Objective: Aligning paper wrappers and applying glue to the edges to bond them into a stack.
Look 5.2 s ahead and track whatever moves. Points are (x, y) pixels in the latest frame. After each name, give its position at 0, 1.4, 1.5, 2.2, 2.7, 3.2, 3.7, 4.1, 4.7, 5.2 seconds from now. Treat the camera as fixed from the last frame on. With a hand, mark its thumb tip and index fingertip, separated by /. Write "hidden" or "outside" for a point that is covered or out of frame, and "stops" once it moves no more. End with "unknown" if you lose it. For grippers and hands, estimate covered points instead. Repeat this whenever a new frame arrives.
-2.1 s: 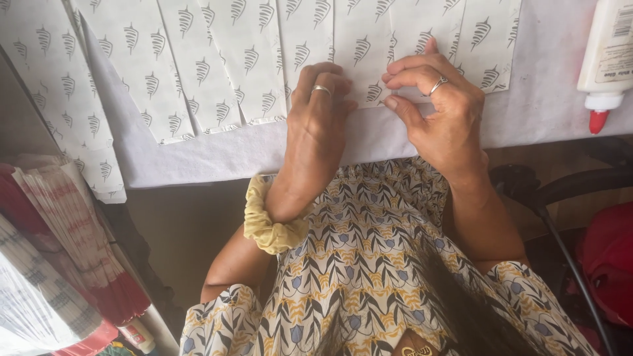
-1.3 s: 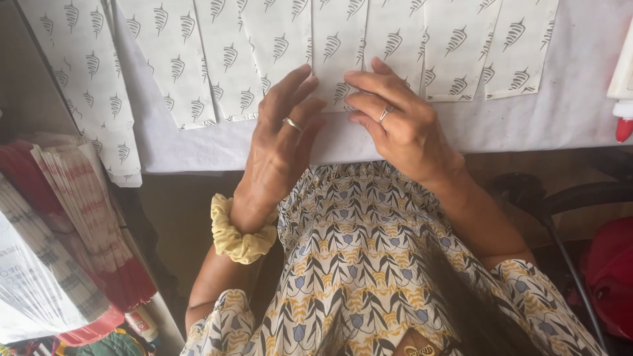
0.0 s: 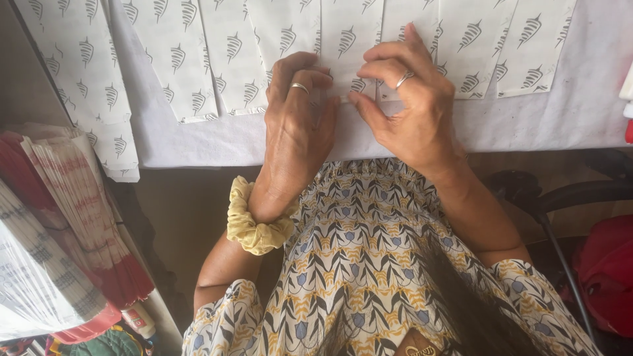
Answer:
white printed paper wrapper: (289, 32) (289, 50) (289, 49) (288, 50) (288, 50) (286, 46) (288, 31) stops
left hand: (326, 93)/(323, 88) (280, 108)/(276, 100) (279, 107)/(277, 110) (276, 97)/(273, 105) (265, 97)/(261, 87) (279, 98)/(270, 82) (228, 116)/(220, 105) (230, 111)/(224, 111) (219, 99)/(222, 110) (212, 99)/(199, 94)
right hand: (348, 91)/(362, 77) (308, 106)/(311, 98) (308, 107)/(313, 102) (309, 89)/(318, 101) (309, 86)/(309, 83) (297, 90)/(310, 84) (264, 112)/(258, 99) (259, 110)/(259, 103) (261, 92)/(267, 105) (257, 92)/(257, 89)

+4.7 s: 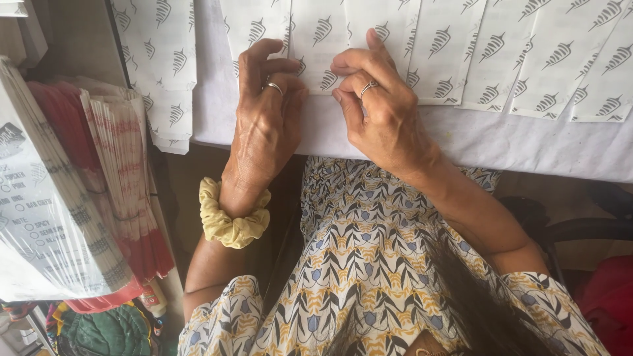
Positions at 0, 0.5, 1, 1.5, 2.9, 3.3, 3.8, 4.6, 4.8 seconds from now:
white printed paper wrapper: (318, 44) (318, 44) (317, 41) outside stops
white printed paper wrapper: (257, 25) (257, 25) (257, 25) (254, 39) (253, 14) outside outside stops
left hand: (296, 82)/(296, 93) (290, 80)/(284, 72) (293, 82)/(292, 68) (240, 94)/(237, 83) (229, 72)/(220, 64) (235, 75)/(226, 72) (375, 155)/(381, 135) (312, 141)/(318, 140) (290, 141)/(299, 143)
right hand: (337, 80)/(343, 95) (330, 80)/(337, 77) (339, 80)/(335, 77) (272, 99)/(269, 89) (277, 83)/(274, 78) (275, 87)/(269, 78) (410, 160)/(414, 148) (528, 162)/(518, 165) (588, 167)/(576, 178)

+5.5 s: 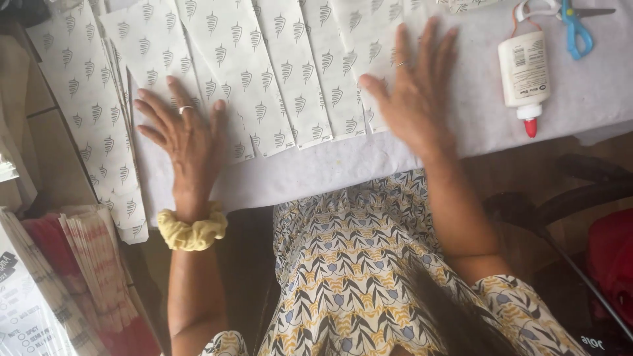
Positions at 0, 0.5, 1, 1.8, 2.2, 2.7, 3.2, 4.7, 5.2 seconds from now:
stack of printed paper wrappers: hidden (277, 59) (300, 52) (316, 61) (296, 56) (287, 56) (270, 31) (348, 80) (349, 77)
left hand: (221, 100)/(165, 76) (265, 89)/(206, 68) (279, 90)/(236, 54) (233, 69)/(204, 41) (290, 70)/(243, 45) (298, 82)/(255, 65) (265, 85)/(253, 58) (290, 90)/(273, 62) (292, 88)/(274, 59)
right hand: (361, 77)/(404, 25) (340, 85)/(379, 36) (353, 73)/(361, 59) (410, 18)/(424, 10) (329, 50)/(351, 24) (306, 69)/(331, 45) (347, 84)/(341, 42) (427, 87)/(460, 24) (458, 62)/(461, 59)

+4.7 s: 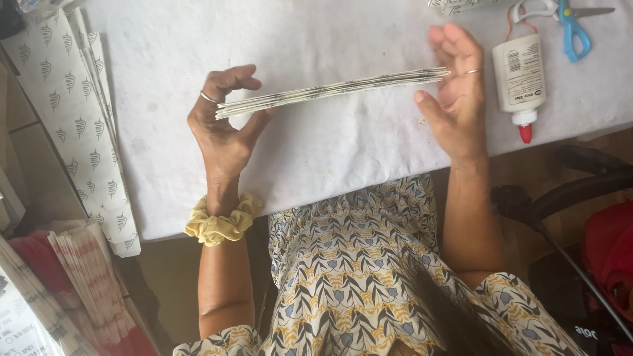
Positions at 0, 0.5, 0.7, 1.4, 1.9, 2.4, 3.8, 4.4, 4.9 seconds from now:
stack of printed paper wrappers: (333, 91) (334, 89) (335, 88) (334, 93) (333, 92) (334, 93) (333, 87) (331, 82) (344, 138)
left hand: (273, 104)/(254, 76) (276, 101)/(254, 73) (276, 101)/(255, 73) (277, 102)/(260, 73) (276, 101)/(259, 72) (277, 101)/(259, 71) (277, 97)/(260, 73) (277, 96)/(263, 76) (308, 139)/(251, 73)
right hand: (416, 95)/(448, 30) (448, 69)/(451, 65) (453, 61)/(455, 63) (450, 61)/(448, 57) (441, 73)/(448, 68) (449, 65)/(452, 66) (446, 62)/(450, 55) (427, 77)/(430, 43) (465, 130)/(488, 115)

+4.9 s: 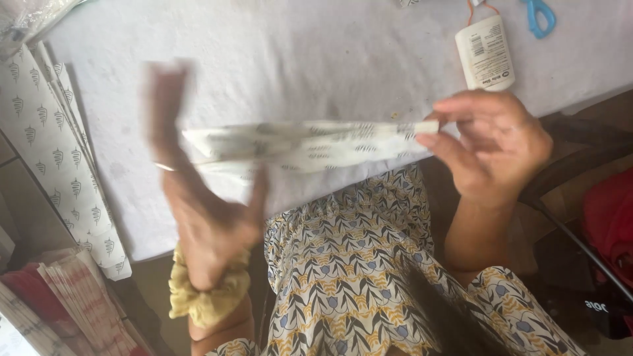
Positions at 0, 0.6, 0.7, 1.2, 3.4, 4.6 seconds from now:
stack of printed paper wrappers: (312, 144) (245, 198) (230, 200) (266, 140) (374, 6) hidden
white printed paper wrapper: hidden hidden hidden hidden (201, 106) (318, 103)
left hand: (268, 151)/(186, 98) (397, 201)/(406, 206) (398, 181)/(410, 191) (433, 164)/(424, 170) (245, 118)/(185, 110) (343, 164)/(339, 159)
right hand: (428, 125)/(447, 109) (414, 181)/(438, 172) (430, 164)/(442, 156) (408, 170)/(420, 165) (363, 83)/(360, 60) (346, 157)/(352, 154)

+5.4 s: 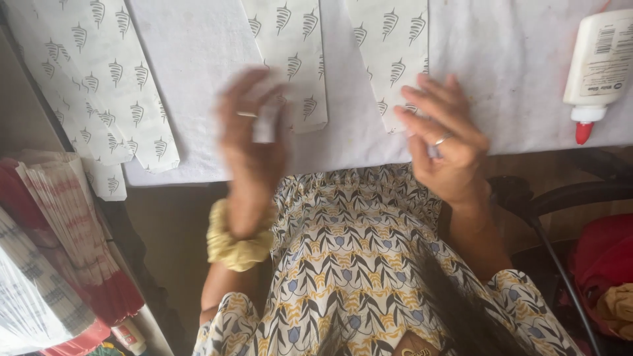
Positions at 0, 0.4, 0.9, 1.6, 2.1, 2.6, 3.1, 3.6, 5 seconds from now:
white printed paper wrapper: (394, 54) (441, 26) (461, 23) stops
white printed paper wrapper: (292, 54) (292, 54) (366, 6) outside outside (390, 14) (364, 47) (363, 47) (407, 51)
white printed paper wrapper: (124, 79) (149, 2) outside outside outside outside outside outside (340, 32)
left hand: (285, 103)/(283, 87) (197, 100)/(177, 70) (313, 76)/(294, 44) (361, 128)/(361, 117) (364, 121)/(361, 122) (365, 122)/(361, 125) (355, 115)/(354, 109) (355, 114)/(357, 97) (331, 88)/(342, 46)
right hand: (410, 121)/(398, 112) (417, 116)/(417, 98) (366, 129)/(352, 109) (371, 127)/(372, 120) (372, 121)/(379, 122) (374, 120)/(382, 126) (370, 114)/(379, 110) (377, 108)/(377, 104) (400, 110)/(408, 90)

